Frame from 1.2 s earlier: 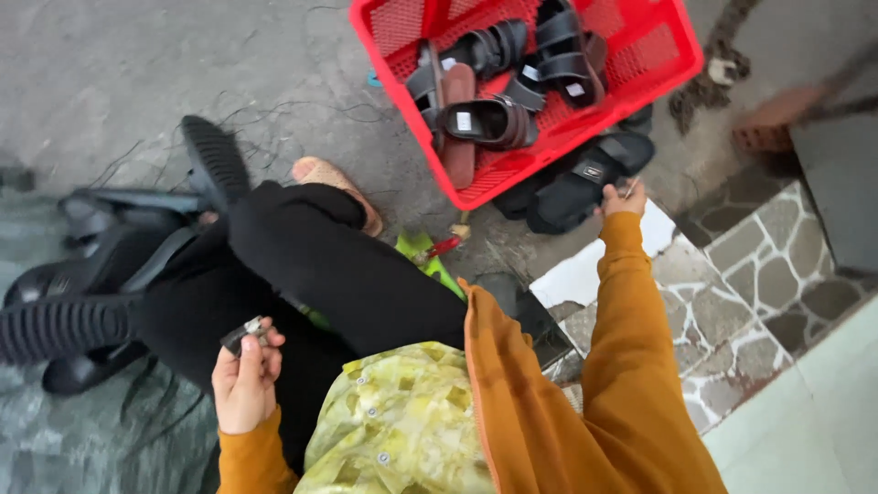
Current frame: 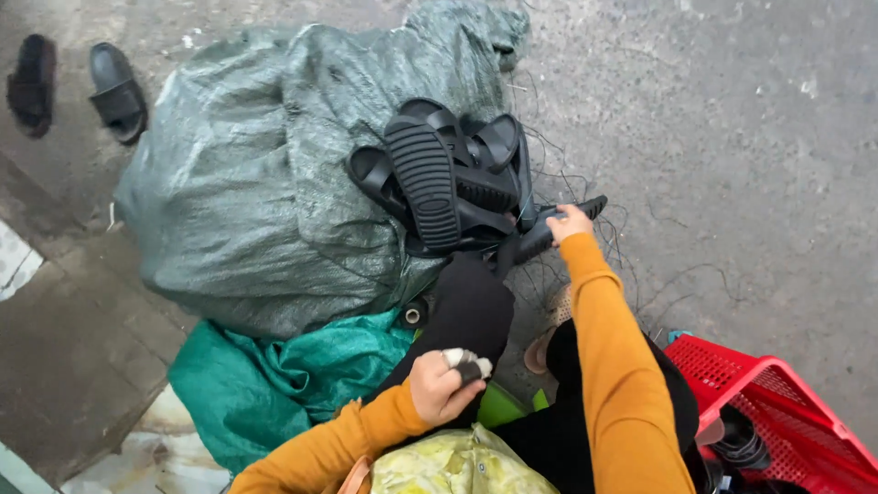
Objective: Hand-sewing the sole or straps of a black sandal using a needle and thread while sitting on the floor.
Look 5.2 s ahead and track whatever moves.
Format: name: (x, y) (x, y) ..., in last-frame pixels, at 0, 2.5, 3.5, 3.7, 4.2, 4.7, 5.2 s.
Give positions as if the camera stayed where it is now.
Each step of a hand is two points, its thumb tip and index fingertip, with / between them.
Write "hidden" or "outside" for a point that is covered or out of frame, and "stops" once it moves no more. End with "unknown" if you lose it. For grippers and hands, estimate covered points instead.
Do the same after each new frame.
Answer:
black slide sandal with ridged sole: (551, 231) (540, 389) (554, 425) (554, 423) (556, 424) (560, 412) (559, 440)
left hand: (484, 386)/(487, 369) outside/(509, 406) outside/(533, 448) outside/(519, 462) outside/(527, 469) outside/(532, 471) outside/(527, 465)
right hand: (553, 223)/(559, 210) (563, 462)/(579, 436) outside outside outside outside outside

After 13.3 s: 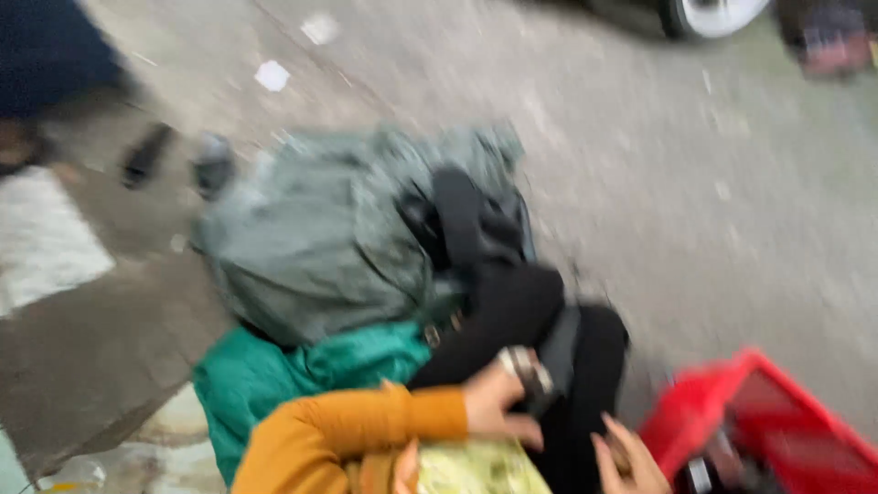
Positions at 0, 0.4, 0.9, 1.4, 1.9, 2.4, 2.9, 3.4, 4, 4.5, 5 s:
black slide sandal with ridged sole: (556, 360) (573, 375) (582, 368) (568, 361) (573, 369) (558, 363) (567, 368) (580, 354) (567, 372) stops
sewing awl needle: hidden (601, 487) (566, 448) (546, 440) (563, 468) (565, 478) (566, 488) hidden hidden (555, 480) (551, 460)
left hand: (535, 436)/(544, 379) (515, 375)/(521, 374) (537, 454)/(544, 408) (534, 457)/(538, 414) (535, 459)/(529, 446) (529, 461)/(532, 433) (537, 461)/(538, 450) (555, 462)/(558, 419) (530, 466)/(551, 409) (504, 439)/(504, 449) (528, 308)/(526, 318)
right hand: (590, 450)/(602, 425) (590, 491)/(594, 460) (580, 462)/(555, 428) (557, 457)/(542, 433) (554, 475)/(563, 452) (573, 493)/(575, 490) (554, 487)/(552, 482) outside outside/(554, 493) outside/(558, 458) (553, 468)/(548, 438)

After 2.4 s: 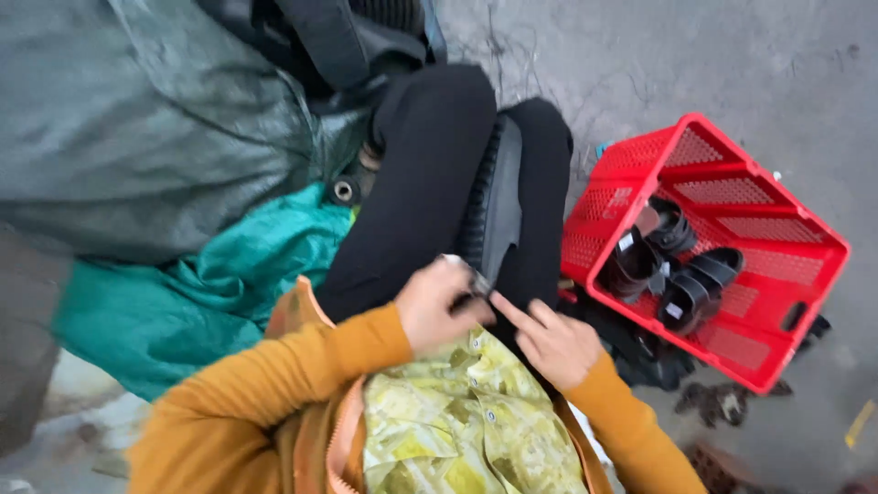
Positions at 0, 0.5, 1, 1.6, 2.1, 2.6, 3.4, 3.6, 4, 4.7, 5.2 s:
black slide sandal with ridged sole: (494, 206) (505, 209) (525, 205) (507, 216) (513, 219) (509, 213) (507, 209) (508, 211) (507, 214) (513, 222) (510, 230)
sewing awl needle: (517, 316) (520, 324) hidden hidden (509, 329) (503, 316) (483, 305) (497, 307) (490, 305) (505, 329) (515, 345)
left hand: (480, 318)/(478, 289) (489, 323)/(488, 311) (511, 336)/(508, 289) (482, 324)/(495, 262) (450, 319)/(451, 326) (444, 149)/(445, 162) (481, 332)/(474, 280) (478, 320)/(459, 297) (464, 305)/(462, 285) (486, 338)/(469, 335) (475, 313)/(467, 321)
right hand: (529, 335)/(531, 332) (508, 327)/(505, 324) (605, 350)/(602, 343) (521, 349)/(510, 339) (509, 344)/(510, 309) (507, 323)/(496, 294) (487, 320)/(484, 309) (496, 322)/(500, 309) (496, 322)/(493, 300) (588, 329)/(560, 320) (506, 344)/(499, 322)

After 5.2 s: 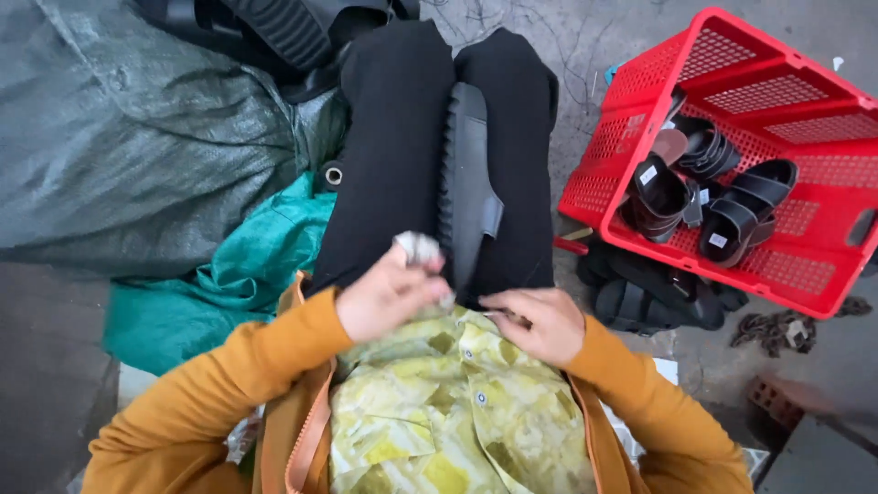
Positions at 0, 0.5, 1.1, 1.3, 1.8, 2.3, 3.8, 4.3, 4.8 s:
black slide sandal with ridged sole: (466, 192) (466, 179) (460, 178) (465, 171) (438, 172) (453, 179) (455, 172) (459, 176) (451, 176)
sewing awl needle: (505, 314) (499, 279) (459, 277) (476, 279) (520, 289) hidden (460, 270) hidden hidden
left hand: (445, 293)/(442, 302) (408, 199)/(393, 151) (461, 302)/(439, 252) (452, 323)/(433, 308) (461, 295)/(452, 289) (446, 311)/(435, 283) (458, 292)/(433, 250) (458, 286)/(439, 274) (439, 314)/(432, 313)
right hand: (495, 314)/(483, 293) (504, 289)/(466, 267) (471, 287)/(460, 270) (475, 293)/(474, 269) (534, 304)/(496, 285) (780, 242)/(767, 230) (471, 283)/(463, 269) (527, 296)/(493, 270) (624, 302)/(603, 283)

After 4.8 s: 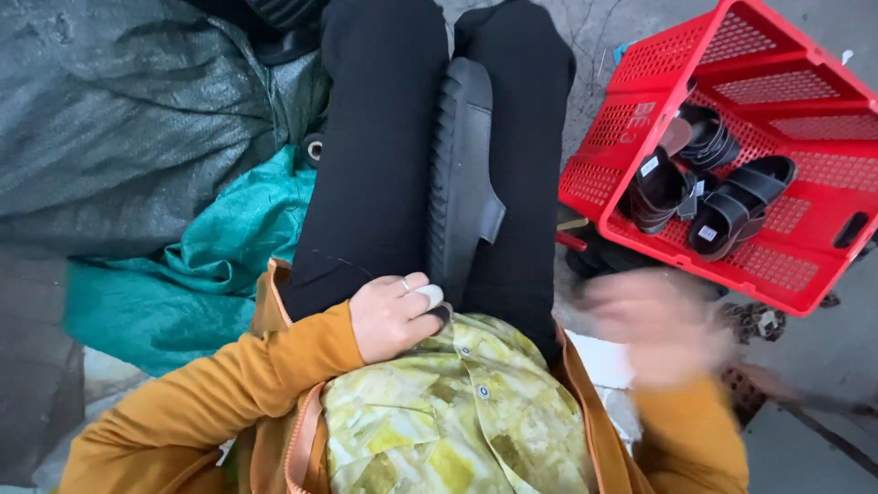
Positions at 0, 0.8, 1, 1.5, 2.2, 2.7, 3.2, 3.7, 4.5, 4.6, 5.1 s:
black slide sandal with ridged sole: (462, 178) (475, 192) (474, 191) (468, 185) (461, 182) (468, 188) (472, 196) (470, 190) (466, 196) (467, 193) (463, 181)
sewing awl needle: hidden (487, 308) (508, 287) (461, 277) (560, 285) (862, 232) (663, 258) (503, 278) (464, 278) (466, 276) (552, 283)
left hand: (446, 324)/(437, 321) (443, 132)/(429, 191) (409, 206)/(418, 170) (463, 306)/(440, 259) (474, 307)/(463, 278) (451, 315)/(453, 308) (451, 199)/(470, 222) (462, 296)/(446, 233) (461, 303)/(438, 272) (456, 309)/(440, 289) (483, 295)/(463, 287)
right hand: (631, 315)/(611, 295) (495, 304)/(474, 289) (510, 296)/(474, 272) (482, 295)/(464, 275) (556, 310)/(520, 287) (785, 269)/(800, 244) (495, 309)/(481, 300) (510, 288)/(471, 263) (473, 293)/(469, 273) (475, 293)/(473, 271) (557, 307)/(524, 285)

